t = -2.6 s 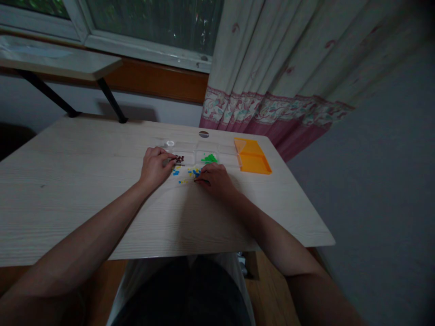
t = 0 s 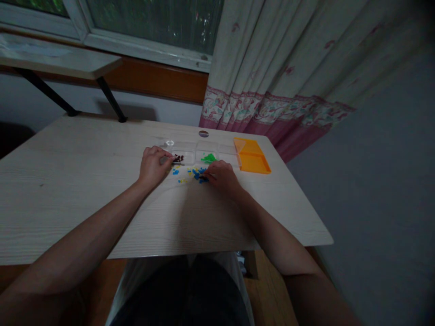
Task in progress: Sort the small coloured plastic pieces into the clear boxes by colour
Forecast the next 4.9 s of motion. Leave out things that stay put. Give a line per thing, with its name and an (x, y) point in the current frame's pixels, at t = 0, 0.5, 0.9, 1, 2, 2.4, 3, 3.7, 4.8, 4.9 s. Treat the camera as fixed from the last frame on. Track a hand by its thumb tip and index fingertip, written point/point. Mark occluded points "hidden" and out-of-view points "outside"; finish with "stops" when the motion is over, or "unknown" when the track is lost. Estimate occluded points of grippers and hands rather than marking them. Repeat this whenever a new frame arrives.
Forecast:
small brown plastic piece: hidden hidden hidden hidden hidden (192, 171) (177, 158) hidden hidden hidden
left hand: (174, 157)/(172, 158) (175, 157)/(175, 158) (180, 162)/(181, 161) (180, 162)/(181, 161) (193, 176)/(193, 171) (191, 172)/(190, 171) (177, 157)/(175, 158) (173, 156)/(173, 157) (188, 171)/(189, 171) (190, 174)/(191, 173)
right hand: (204, 175)/(205, 175) (207, 174)/(206, 175) (203, 179)/(203, 177) (204, 178)/(203, 177) (194, 172)/(194, 176) (195, 170)/(194, 176) (202, 179)/(202, 177) (201, 178)/(201, 178) (199, 175)/(199, 175) (198, 174)/(198, 173)

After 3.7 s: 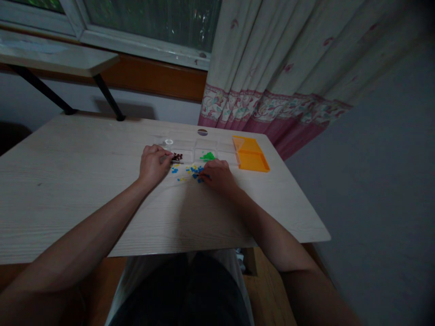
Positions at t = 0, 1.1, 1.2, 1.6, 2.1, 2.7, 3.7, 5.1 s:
small brown plastic piece: hidden hidden hidden hidden hidden hidden (189, 172) (178, 156)
left hand: (172, 155)/(172, 155) (187, 169)/(188, 169) (189, 172)/(190, 171) (189, 173)/(190, 174) (180, 160)/(182, 162) (186, 170)/(188, 170) (189, 176)/(192, 172) (177, 155)/(176, 156)

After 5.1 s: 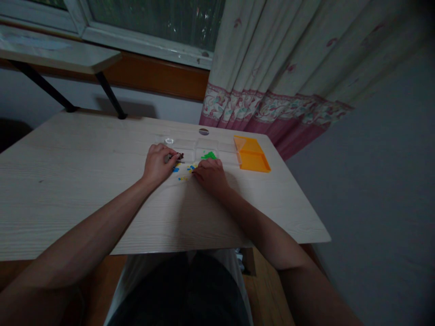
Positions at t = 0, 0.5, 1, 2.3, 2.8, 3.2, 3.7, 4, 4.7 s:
left hand: (178, 155)/(177, 156) (174, 153)/(173, 154) (191, 171)/(194, 165) (179, 156)/(175, 156) (176, 155)/(175, 154) (178, 171)/(178, 167) (179, 173)/(178, 170) (182, 172)/(181, 170) (185, 171)/(184, 171)
right hand: (193, 173)/(195, 174) (194, 170)/(194, 172) (193, 167)/(193, 169) (195, 176)/(200, 173) (200, 176)/(200, 175) (199, 175)/(199, 174) (202, 171)/(200, 172) (209, 163)/(208, 163) (229, 155)/(228, 158)

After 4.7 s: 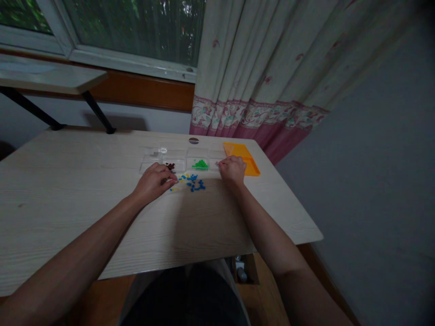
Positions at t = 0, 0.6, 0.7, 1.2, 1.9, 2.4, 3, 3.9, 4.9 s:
right hand: (219, 162)/(219, 164) (200, 170)/(199, 168) (189, 181)/(187, 175) (187, 185)/(186, 183) (220, 160)/(221, 162) (220, 162)/(221, 165) (219, 162)/(220, 165) (190, 186)/(190, 184) (190, 185)/(192, 183)

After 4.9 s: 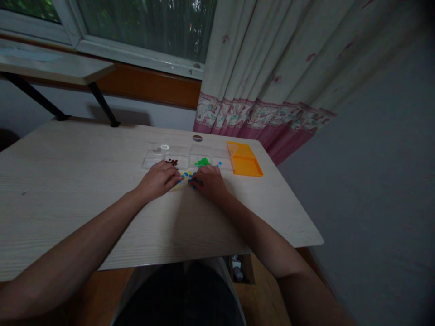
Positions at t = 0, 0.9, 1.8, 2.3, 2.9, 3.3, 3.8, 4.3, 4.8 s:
small blue plastic piece: hidden hidden hidden hidden hidden hidden (197, 178) (218, 164) hidden
right hand: (192, 182)/(193, 180) (223, 160)/(223, 162) (196, 189)/(194, 186) (198, 178)/(198, 178) (220, 161)/(220, 162) (214, 162)/(213, 163) (198, 181)/(197, 180) (220, 160)/(220, 162) (212, 163)/(211, 164)

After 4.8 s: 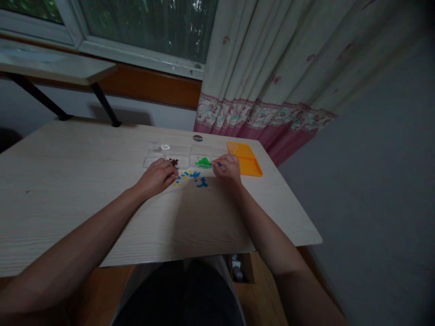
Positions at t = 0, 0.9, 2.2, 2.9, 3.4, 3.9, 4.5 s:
left hand: (178, 176)/(177, 177) (178, 178)/(177, 176) (185, 176)/(183, 176) (180, 172)/(179, 173) (180, 176)/(180, 176) (180, 189)/(179, 179) (177, 178)/(178, 176)
right hand: (212, 163)/(212, 163) (199, 175)/(198, 175) (187, 179)/(186, 177) (220, 160)/(219, 160) (199, 176)/(197, 174) (196, 179)/(194, 176) (195, 177)/(194, 175)

